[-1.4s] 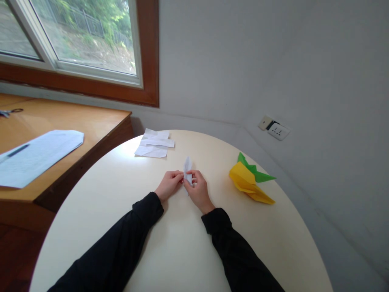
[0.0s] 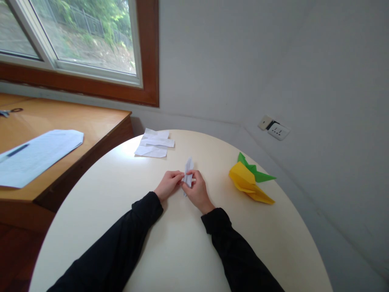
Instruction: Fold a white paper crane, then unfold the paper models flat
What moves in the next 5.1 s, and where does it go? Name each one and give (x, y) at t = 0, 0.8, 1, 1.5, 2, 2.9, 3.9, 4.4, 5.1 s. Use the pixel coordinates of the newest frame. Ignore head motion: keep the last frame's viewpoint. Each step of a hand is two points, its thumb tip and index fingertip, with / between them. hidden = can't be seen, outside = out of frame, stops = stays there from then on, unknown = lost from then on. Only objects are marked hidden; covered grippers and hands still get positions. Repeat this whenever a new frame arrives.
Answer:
left hand: (186, 175)/(182, 183) (187, 174)/(188, 180) (187, 174)/(186, 179) (186, 174)/(182, 177) (187, 175)/(181, 177) (187, 175)/(182, 174) (186, 172)/(182, 164) (183, 174)/(186, 172) (187, 174)/(188, 170)
right hand: (184, 182)/(186, 175) (187, 178)/(188, 175) (188, 177)/(189, 176) stops

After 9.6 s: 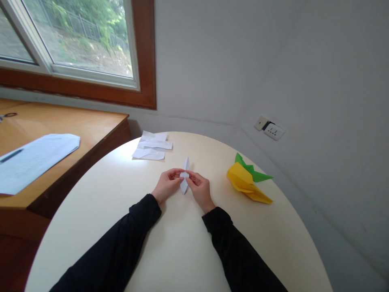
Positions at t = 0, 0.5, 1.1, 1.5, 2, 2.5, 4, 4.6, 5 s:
left hand: (187, 178)/(186, 172) (187, 179)/(186, 172) (187, 178)/(186, 172) (188, 177)/(185, 175) (186, 177)/(183, 176) (184, 174)/(183, 175) (182, 172)/(179, 166) (185, 174)/(185, 174) (184, 176)/(186, 177)
right hand: (186, 178)/(185, 171) (185, 179)/(186, 169) (186, 178)/(188, 170) (187, 177)/(188, 171) (186, 177)/(187, 172) (185, 176)/(184, 173) (182, 180)/(189, 166) stops

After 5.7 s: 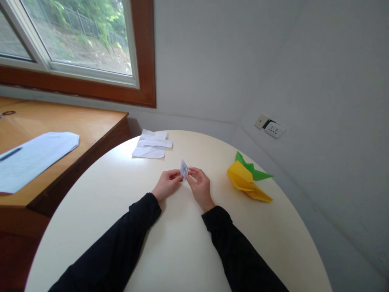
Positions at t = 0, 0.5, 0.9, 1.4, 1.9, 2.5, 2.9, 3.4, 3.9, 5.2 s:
left hand: (186, 176)/(188, 175) (188, 175)/(186, 178) (185, 175)/(185, 178) (184, 172)/(184, 175) (184, 174)/(182, 180) (183, 173)/(181, 179) (182, 171)/(180, 178) (182, 171)/(179, 179) (183, 173)/(181, 179) (187, 176)/(185, 177)

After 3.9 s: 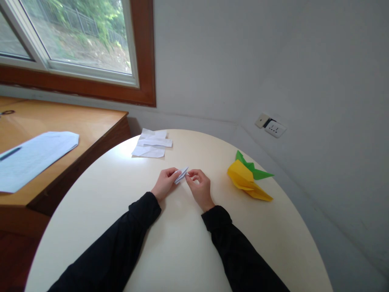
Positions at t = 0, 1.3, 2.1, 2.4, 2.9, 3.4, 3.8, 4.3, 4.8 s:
left hand: (183, 172)/(181, 178) (187, 175)/(185, 176) (186, 173)/(180, 169) (184, 172)/(178, 176) (185, 171)/(181, 177) (186, 173)/(181, 178) (186, 174)/(182, 179) (183, 170)/(180, 178) (182, 169)/(180, 175)
right hand: (187, 175)/(188, 175) (186, 176)/(186, 175) (191, 174)/(194, 168) (189, 174)/(192, 170) (186, 176)/(189, 172) (186, 176)/(187, 172) (184, 177)/(187, 173) (187, 175)/(190, 170) (189, 174)/(193, 166)

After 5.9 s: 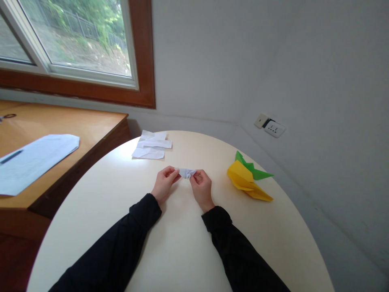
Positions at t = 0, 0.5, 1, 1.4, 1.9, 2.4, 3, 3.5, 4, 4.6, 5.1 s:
white paper crane: (187, 174) (184, 173) (182, 172) (182, 172) (182, 172) (182, 172) (191, 178) (240, 200) (258, 205) stops
left hand: (181, 170)/(179, 174) (178, 169)/(175, 173) (175, 169)/(172, 172) (175, 169)/(173, 171) (172, 169)/(171, 170) (171, 168)/(170, 171) (170, 168)/(170, 169) (170, 169)/(168, 170) (169, 170)/(166, 170) (168, 170)/(167, 170) (174, 176)/(173, 178)
right hand: (190, 175)/(192, 175) (188, 173)/(189, 174) (190, 171)/(188, 172) (191, 171)/(192, 169) (191, 171)/(194, 170) (192, 172)/(193, 172) (198, 178)/(197, 178) (249, 198)/(250, 198) (264, 203)/(267, 203) (282, 210)/(291, 208) (204, 198)/(201, 189)

